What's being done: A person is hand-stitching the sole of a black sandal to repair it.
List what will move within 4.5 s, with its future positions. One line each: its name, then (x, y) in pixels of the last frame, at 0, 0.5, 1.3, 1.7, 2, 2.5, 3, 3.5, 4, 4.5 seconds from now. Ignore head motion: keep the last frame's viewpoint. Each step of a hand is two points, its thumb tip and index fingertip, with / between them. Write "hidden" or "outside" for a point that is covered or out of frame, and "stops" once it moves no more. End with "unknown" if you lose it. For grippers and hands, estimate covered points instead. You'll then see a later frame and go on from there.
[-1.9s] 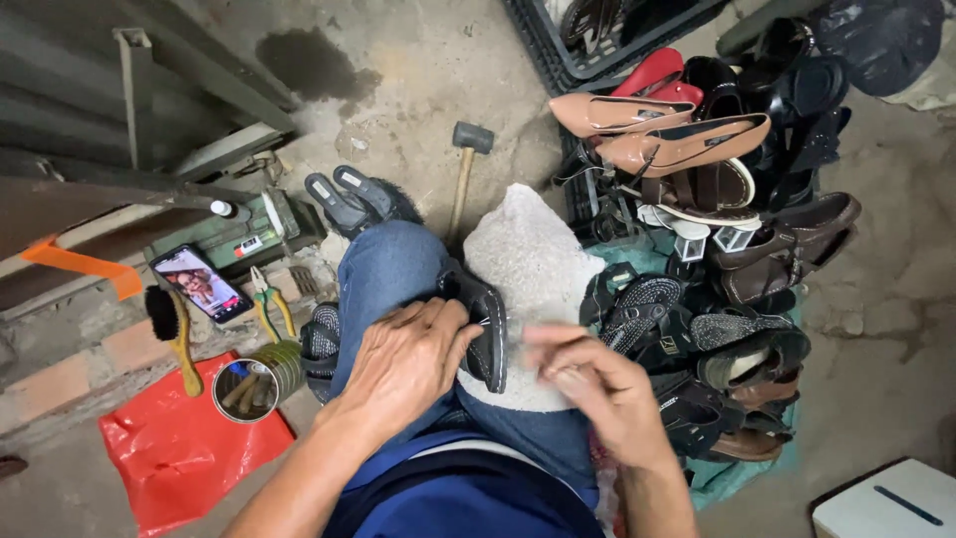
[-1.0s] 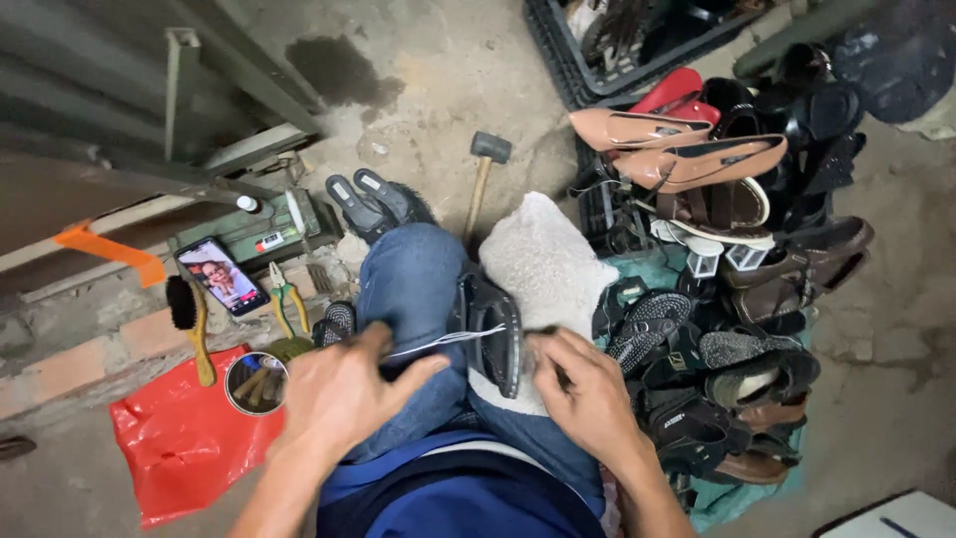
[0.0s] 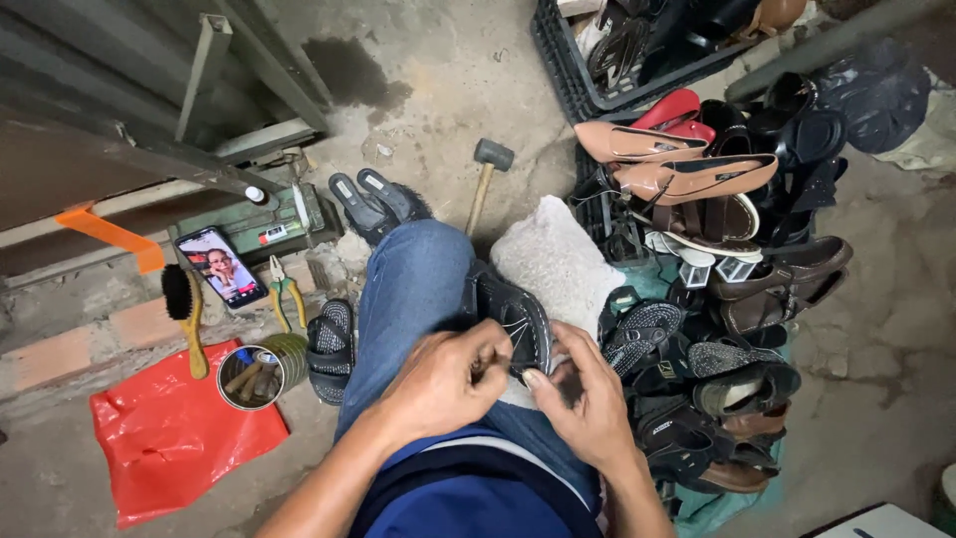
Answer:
black sandal with white stitching: (508, 317) (511, 322) (516, 326) (505, 328) (508, 326) (505, 322) (515, 329) (548, 335) stops
stitching awl: (481, 366) (505, 359) (386, 396) (416, 355) (485, 352) (484, 365) (501, 362) (534, 348) (569, 333) (570, 332)
white thread: (517, 330) (518, 341) (473, 361) (478, 334) (499, 334) (514, 337) (529, 344) (556, 330) (575, 328) (575, 328)
left hand: (492, 369)/(499, 361) (508, 339)/(488, 362) (414, 404)/(412, 413) (437, 360)/(445, 334) (504, 347)/(493, 314) (513, 361)/(520, 340) (526, 352)/(539, 338) (538, 384)/(558, 337) (541, 379)/(566, 339) (541, 378)/(566, 337)
right hand: (531, 376)/(546, 327) (532, 376)/(544, 335) (532, 381)/(548, 350) (617, 349)/(620, 349) (548, 354)/(564, 310) (610, 364)/(604, 392) (531, 391)/(563, 367) (606, 373)/(610, 367) (604, 351)/(594, 356) (603, 350)/(594, 359)

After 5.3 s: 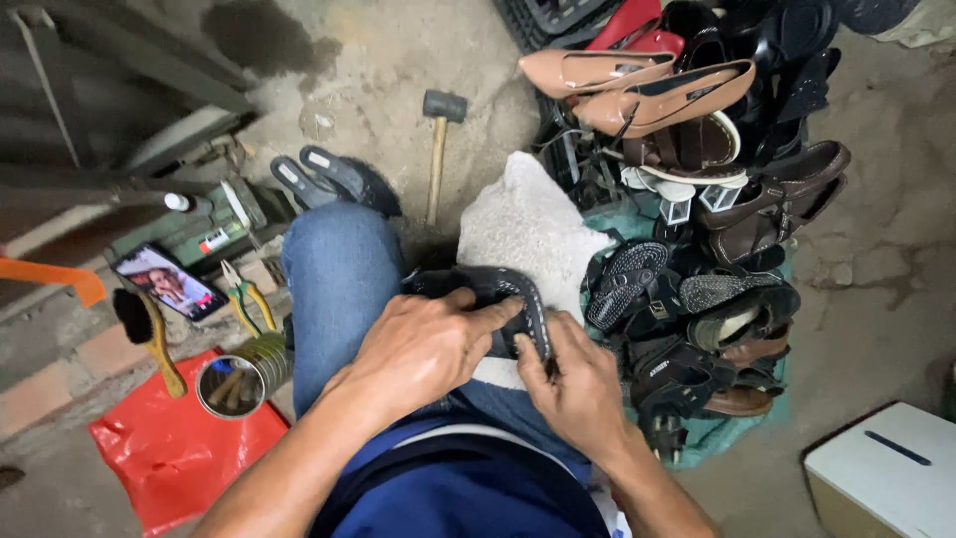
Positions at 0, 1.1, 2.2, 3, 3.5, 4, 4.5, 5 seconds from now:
black sandal with white stitching: (490, 305) (461, 304) (442, 310) stops
stitching awl: hidden (450, 310) (393, 367) (426, 398) (457, 349) (260, 431) (440, 353) (420, 353)
white thread: hidden (472, 303) (442, 319) (444, 335) (464, 327) (392, 356) (452, 320) (459, 325)
left hand: (490, 335)/(517, 303) (463, 329)/(434, 321) (421, 360)/(418, 364) (439, 391)/(433, 401) (448, 333)/(450, 315) (307, 425)/(318, 422) (436, 344)/(443, 332) (439, 345)/(450, 335)
right hand: (522, 343)/(529, 329) (503, 317)/(493, 295) (544, 386)/(542, 392) (457, 390)/(474, 312) (467, 384)/(486, 312) (587, 312)/(588, 306) (486, 337)/(488, 325) (449, 386)/(485, 326)

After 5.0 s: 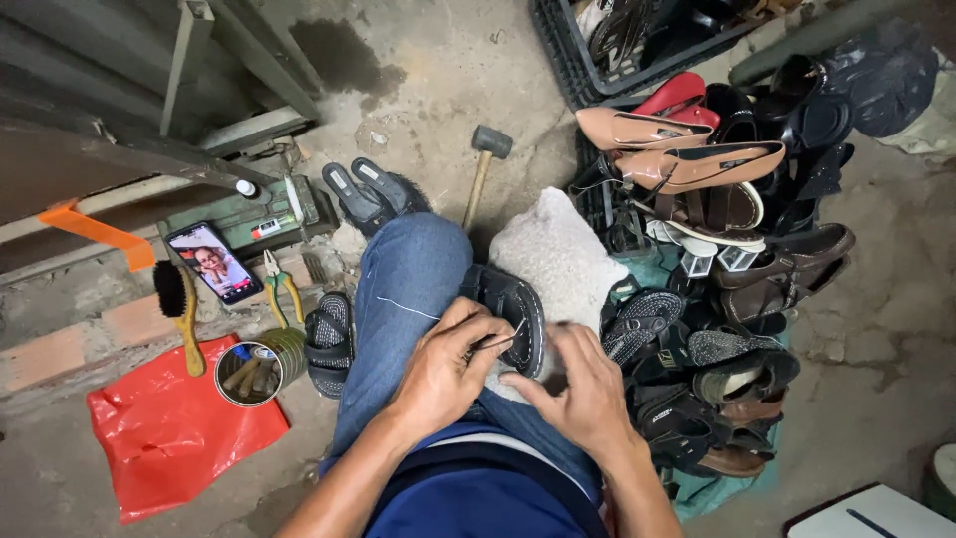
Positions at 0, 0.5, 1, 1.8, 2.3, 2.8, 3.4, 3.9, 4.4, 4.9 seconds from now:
black sandal with white stitching: (505, 315) (542, 324) (543, 320) (542, 319) (545, 314) (520, 318) (524, 322) (515, 322) (502, 322) (511, 319)
stitching awl: (481, 347) (516, 334) (566, 325) (565, 321) (539, 315) (511, 310) (526, 312) (493, 318) (431, 333) (485, 335)
white thread: (514, 329) (552, 323) (507, 310) (507, 310) (512, 308) (518, 306) (540, 311) (515, 314) (485, 314) (515, 316)
left hand: (501, 341)/(509, 335) (509, 351)/(518, 325) (524, 365)/(557, 326) (524, 365)/(557, 322) (528, 342)/(565, 313) (493, 321)/(496, 318) (518, 323)/(510, 323) (516, 329)/(476, 307) (472, 336)/(426, 322) (510, 334)/(505, 312)
right hand: (502, 382)/(540, 332) (587, 361)/(595, 365) (592, 347)/(588, 353) (585, 349)/(589, 351) (572, 346)/(584, 342) (632, 309)/(637, 299) (575, 330)/(563, 304) (551, 340)/(554, 299) (577, 372)/(553, 356) (522, 374)/(553, 302)

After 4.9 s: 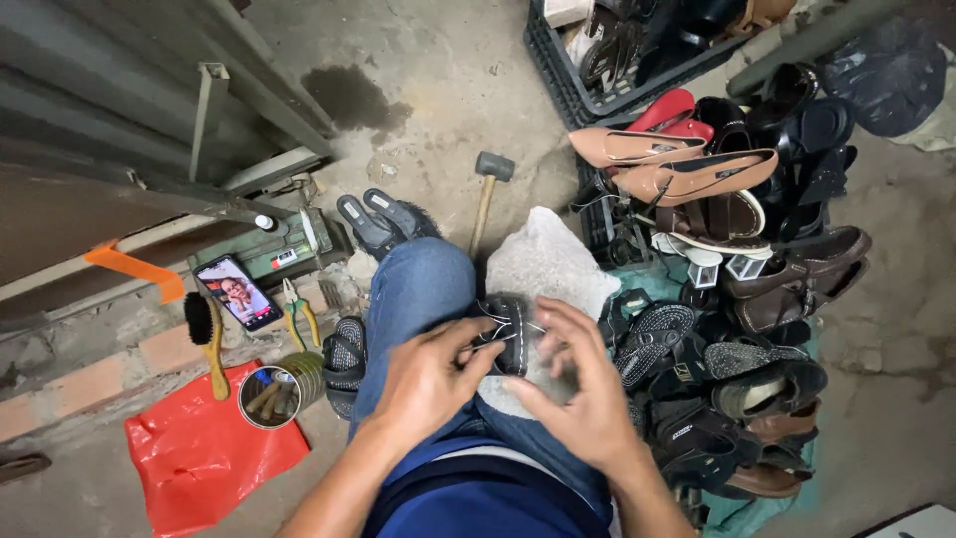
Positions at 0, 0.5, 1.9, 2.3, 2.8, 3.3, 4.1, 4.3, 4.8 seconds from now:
black sandal with white stitching: (503, 333) (515, 337) (519, 342) (521, 340) (523, 341) (538, 334) (527, 338) (525, 337) (531, 328)
stitching awl: (475, 348) (509, 347) (498, 358) (492, 356) (502, 355) (522, 345) (552, 337) (552, 335) (533, 333)
white thread: (500, 329) (526, 344) (525, 343) (532, 335) (535, 337) (539, 317) (559, 322) stops
left hand: (498, 346)/(494, 326) (512, 332)/(490, 351) (513, 356)/(514, 348) (519, 354)/(525, 353) (529, 353)/(532, 354) (505, 351)/(519, 334) (507, 383)/(543, 340) (510, 381)/(542, 340) (530, 351)/(561, 326)
right hand: (510, 384)/(536, 314) (533, 376)/(555, 372) (631, 331)/(640, 324) (561, 351)/(553, 343) (553, 380)/(559, 349) (583, 358)/(581, 360) (586, 351)/(579, 360) (581, 354)/(576, 356) (564, 354)/(574, 346)

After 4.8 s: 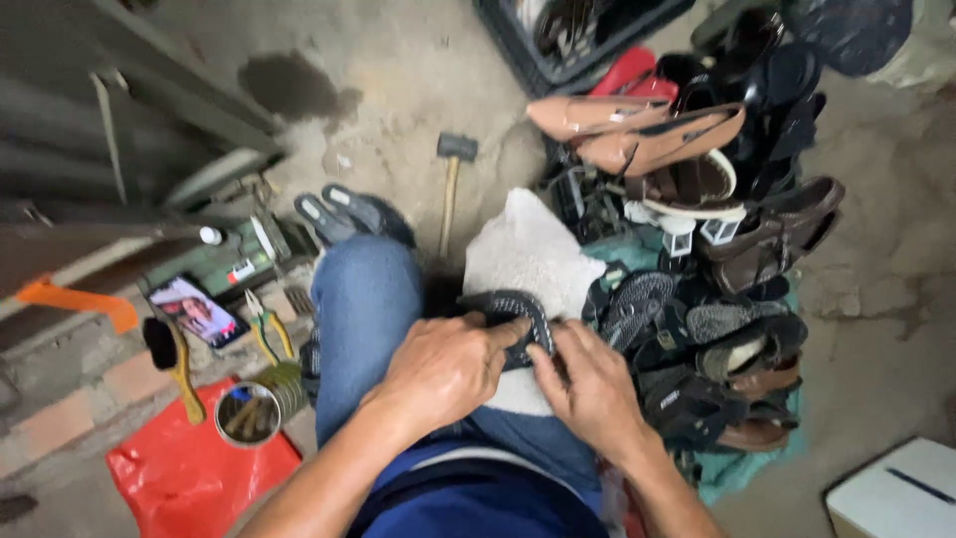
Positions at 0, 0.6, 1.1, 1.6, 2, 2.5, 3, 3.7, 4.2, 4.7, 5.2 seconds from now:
stitching awl: (501, 331) (477, 331) (483, 331) (479, 325) (476, 320) (386, 336) (418, 340) (479, 365) (516, 347) (511, 349) (506, 351)
white thread: (518, 327) (518, 327) (531, 332) (546, 325) (557, 320) (462, 321) (528, 311) (505, 350) (535, 336) (548, 356) (532, 351)
left hand: (499, 351)/(531, 320) (469, 346)/(466, 337) (483, 334)/(470, 342) (491, 329)/(478, 332) (496, 324)/(472, 320) (434, 339)/(377, 341) (440, 345)/(441, 326) (494, 347)/(470, 370) (513, 339)/(510, 336) (537, 349)/(531, 366) (513, 338)/(483, 354)
right hand: (533, 352)/(545, 341) (532, 346)/(537, 344) (529, 340)/(517, 327) (542, 344)/(527, 316) (569, 325)/(556, 294) (569, 335)/(546, 321) (696, 383)/(676, 386) (529, 353)/(560, 367) (551, 357)/(597, 390) (550, 361)/(589, 391) (541, 367)/(585, 394)

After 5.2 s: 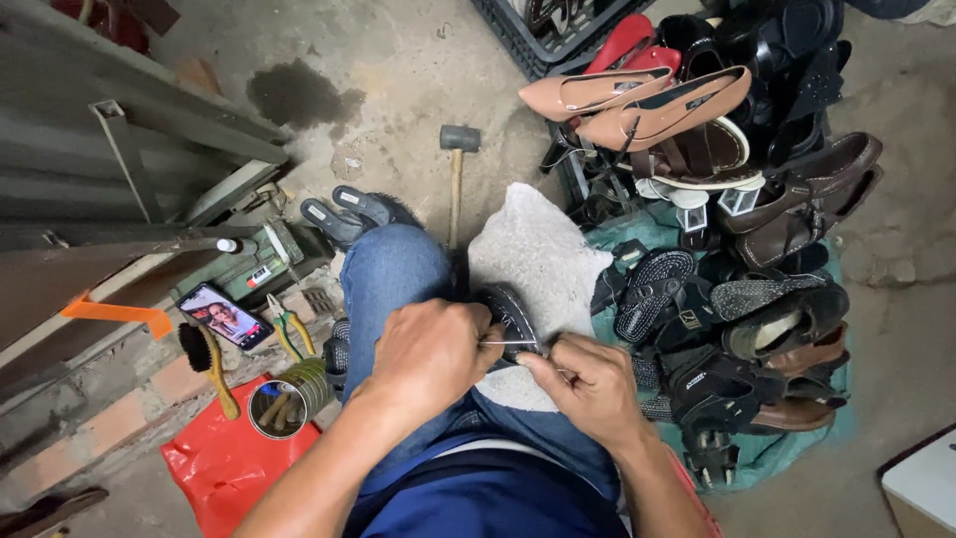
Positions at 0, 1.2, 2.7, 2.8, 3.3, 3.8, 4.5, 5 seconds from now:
black sandal with white stitching: (505, 321) (494, 322) (514, 315) (515, 315) (515, 315) (514, 318) (483, 322) (488, 320)
stitching awl: (493, 342) (456, 340) (519, 317) (519, 318) (521, 318) (505, 317) (482, 315) (494, 314)
white thread: (511, 342) (472, 322) (498, 311) (498, 311) (498, 311) (498, 311) (482, 304) (528, 305)
left hand: (498, 329)/(472, 346) (475, 338)/(468, 315) (479, 366)/(508, 322) (480, 365)/(509, 323) (482, 366)/(511, 323) (479, 358)/(515, 319) (448, 335)/(473, 312) (487, 320)/(476, 327)
right hand: (525, 357)/(571, 383) (533, 324)/(537, 285) (552, 329)/(562, 340) (552, 330)/(563, 341) (552, 330)/(563, 341) (536, 334)/(558, 343) (580, 300)/(586, 276) (553, 327)/(543, 314)

